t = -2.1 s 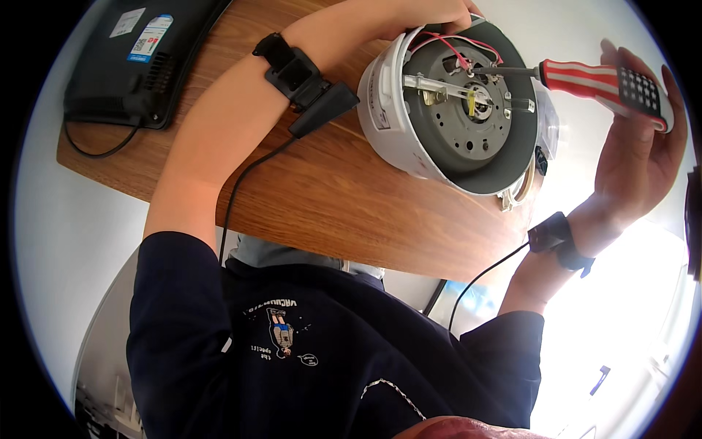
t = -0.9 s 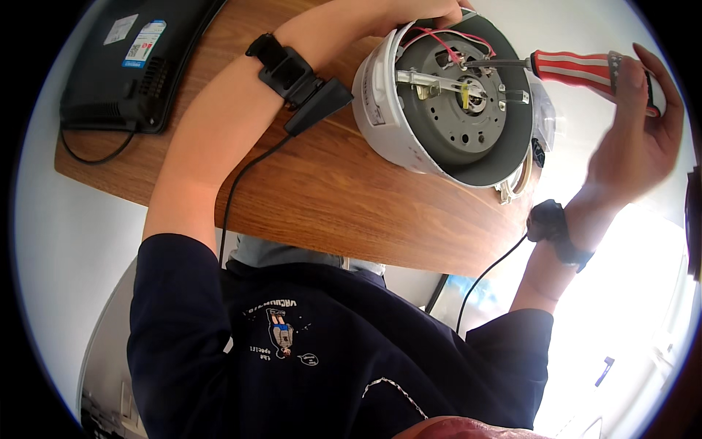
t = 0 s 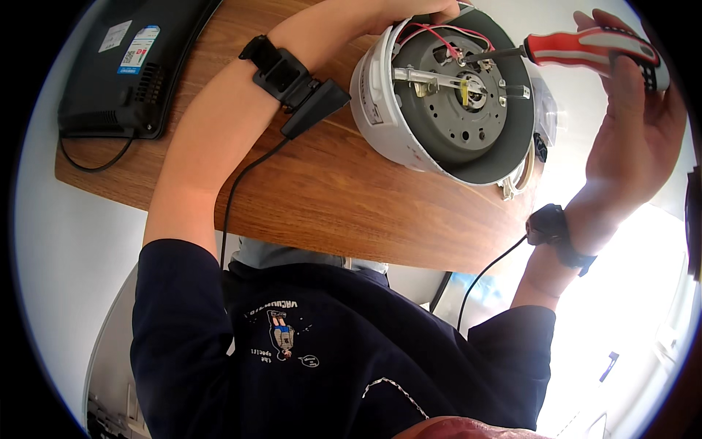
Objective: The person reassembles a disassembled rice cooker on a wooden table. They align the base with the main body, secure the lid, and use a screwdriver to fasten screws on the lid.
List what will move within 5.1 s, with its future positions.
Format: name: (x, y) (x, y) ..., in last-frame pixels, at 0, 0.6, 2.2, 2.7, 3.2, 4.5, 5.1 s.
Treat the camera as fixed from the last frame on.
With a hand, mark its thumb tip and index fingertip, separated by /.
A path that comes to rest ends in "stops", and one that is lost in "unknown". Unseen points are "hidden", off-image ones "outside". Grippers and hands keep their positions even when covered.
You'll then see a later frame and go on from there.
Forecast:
stars-and-stripes screwdriver: (573, 48) (576, 61) hidden hidden (596, 165) (500, 154) (498, 154)
white rice cooker body: (448, 94) (449, 98) (466, 101) (469, 100) (469, 100) (426, 100) (420, 100)
left hand: (444, 19)/(471, 20) (445, 23)/(469, 27) (422, 25)/(449, 19) (457, 11)/(473, 1) (496, 28)/(510, 31) (354, 30)/(368, 36) (354, 41)/(369, 40)

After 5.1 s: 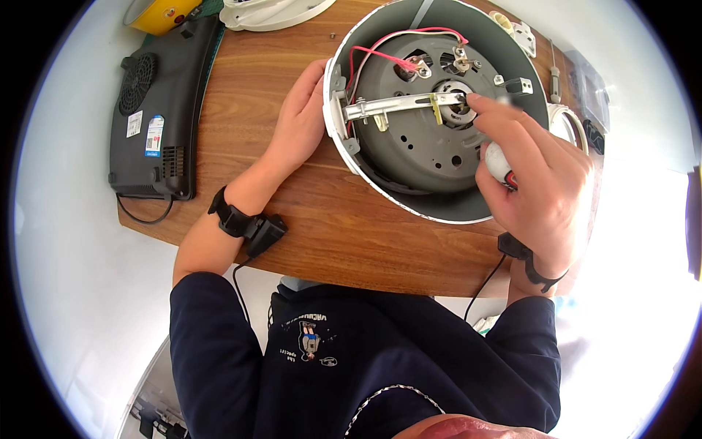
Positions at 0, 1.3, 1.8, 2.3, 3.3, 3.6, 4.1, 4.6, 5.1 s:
stars-and-stripes screwdriver: (506, 172) (562, 89) (560, 90) (558, 92) (551, 91) stops
white rice cooker body: (435, 112) (438, 113) (437, 115) (431, 119) (424, 117) stops
left hand: (328, 75)/(350, 67) (339, 104)/(328, 128) (335, 105)/(322, 130) (329, 106)/(317, 130) (322, 105)/(311, 129) (318, 106)/(308, 130) unknown
right hand: (503, 151)/(493, 134) (534, 63)/(541, 51) (532, 62)/(541, 51) (532, 62)/(542, 52) (529, 63)/(540, 45) (538, 64)/(548, 48) stops

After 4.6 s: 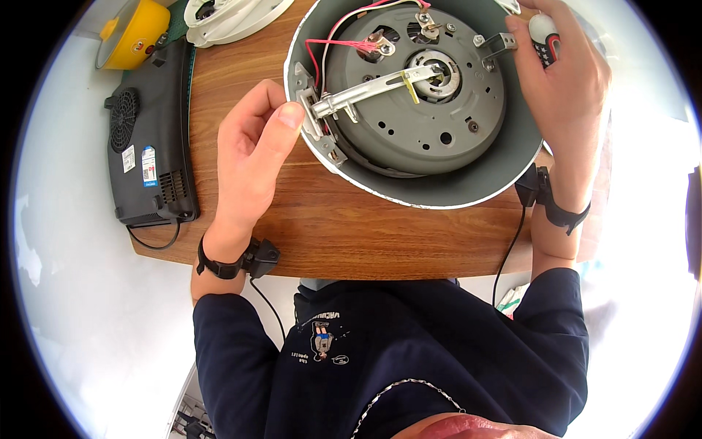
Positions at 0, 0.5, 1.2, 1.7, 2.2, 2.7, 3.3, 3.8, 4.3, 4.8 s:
stars-and-stripes screwdriver: (546, 44) (544, 44) (544, 43) (544, 44) (544, 44) (542, 43) (575, 67) (531, 117) (515, 135) (512, 134)
right hand: (528, 17)/(537, 1) (528, 16)/outside (524, 18)/(530, 1) (526, 21)/(535, 2) (525, 19)/outside (522, 19)/(532, 3) (543, 23)/outside (508, 92)/(497, 78) (499, 109)/(491, 105) (499, 110)/(490, 107)

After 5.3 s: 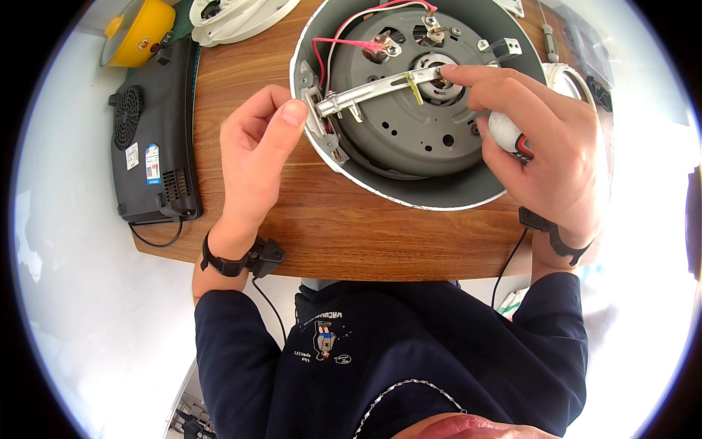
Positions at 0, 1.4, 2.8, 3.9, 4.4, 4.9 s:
stars-and-stripes screwdriver: (514, 140) (528, 121) (521, 143) (522, 132) (549, 138) (657, 131)
white rice cooker body: (419, 94) (413, 94) (414, 87) (419, 88) (422, 89) (457, 89)
left hand: (296, 100)/(303, 119) (270, 76)/(295, 59) (304, 104)/(298, 42) (307, 100)/(308, 43) (304, 104)/(303, 45) (325, 293)/(305, 179)
right hand: (502, 117)/(496, 112) (501, 95)/(481, 82) (489, 112)/(475, 103) (487, 102)/(468, 84) (505, 99)/(497, 74) unknown

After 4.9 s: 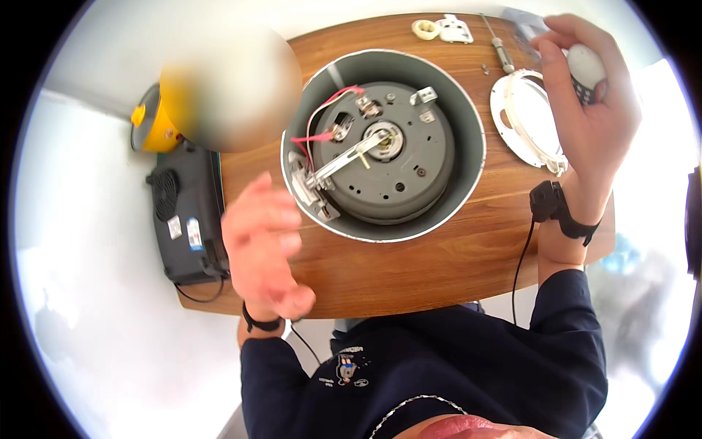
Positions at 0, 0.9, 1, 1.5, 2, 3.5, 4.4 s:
stars-and-stripes screwdriver: (587, 83) (638, 103) (634, 101) (652, 96) (642, 91) (515, 50) (427, 209)
white rice cooker body: (383, 146) (371, 148) (370, 142) (294, 37) (346, 72) (382, 95) (382, 95)
left hand: (318, 303)/(296, 231) (376, 239)/(360, 234) (370, 236)/(357, 231) (241, 20)/outside (345, 135)/(326, 127) (249, 89)/(235, 75) (211, 130)/(215, 106)
right hand: (547, 41)/(548, 14) (622, 48)/(631, 40) (620, 48)/(629, 40) unknown

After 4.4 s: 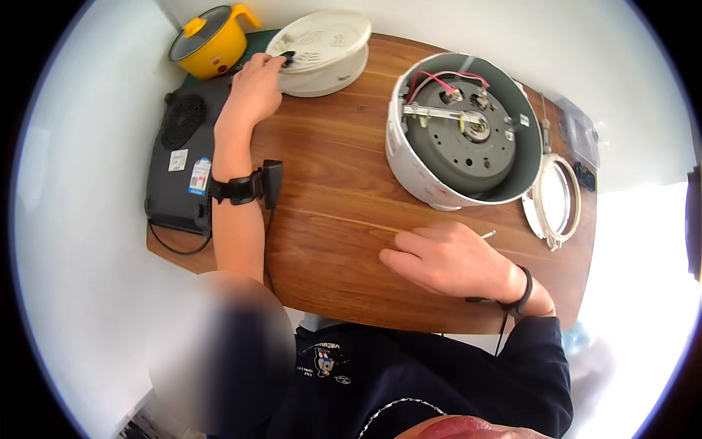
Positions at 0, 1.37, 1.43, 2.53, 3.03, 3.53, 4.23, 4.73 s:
stars-and-stripes screwdriver: (466, 244) (415, 220) (415, 220) (414, 221) (413, 218) (420, 224) stops
cream vented plastic base cover: (319, 42) (319, 42) (319, 42) (323, 42) (321, 38) (324, 11) (509, 58) (529, 57)
black power socket: (286, 58) (325, 112) (325, 116) (324, 129) (324, 129) (324, 129) hidden hidden
left hand: (265, 77)/(280, 56) (320, 116)/(328, 100) (323, 124)/(330, 108) (313, 77)/(307, 62) (307, 76)/(300, 67) (333, 65)/(320, 60) (399, 64)/(414, 45) (325, 131)/(313, 111)
right hand: (413, 264)/(404, 256) (383, 238)/(373, 223) (383, 239)/(373, 223) (383, 237)/(374, 224) (381, 238)/(369, 222) (381, 247)/(366, 223) (584, 92)/(576, 63) (601, 97)/(599, 70)

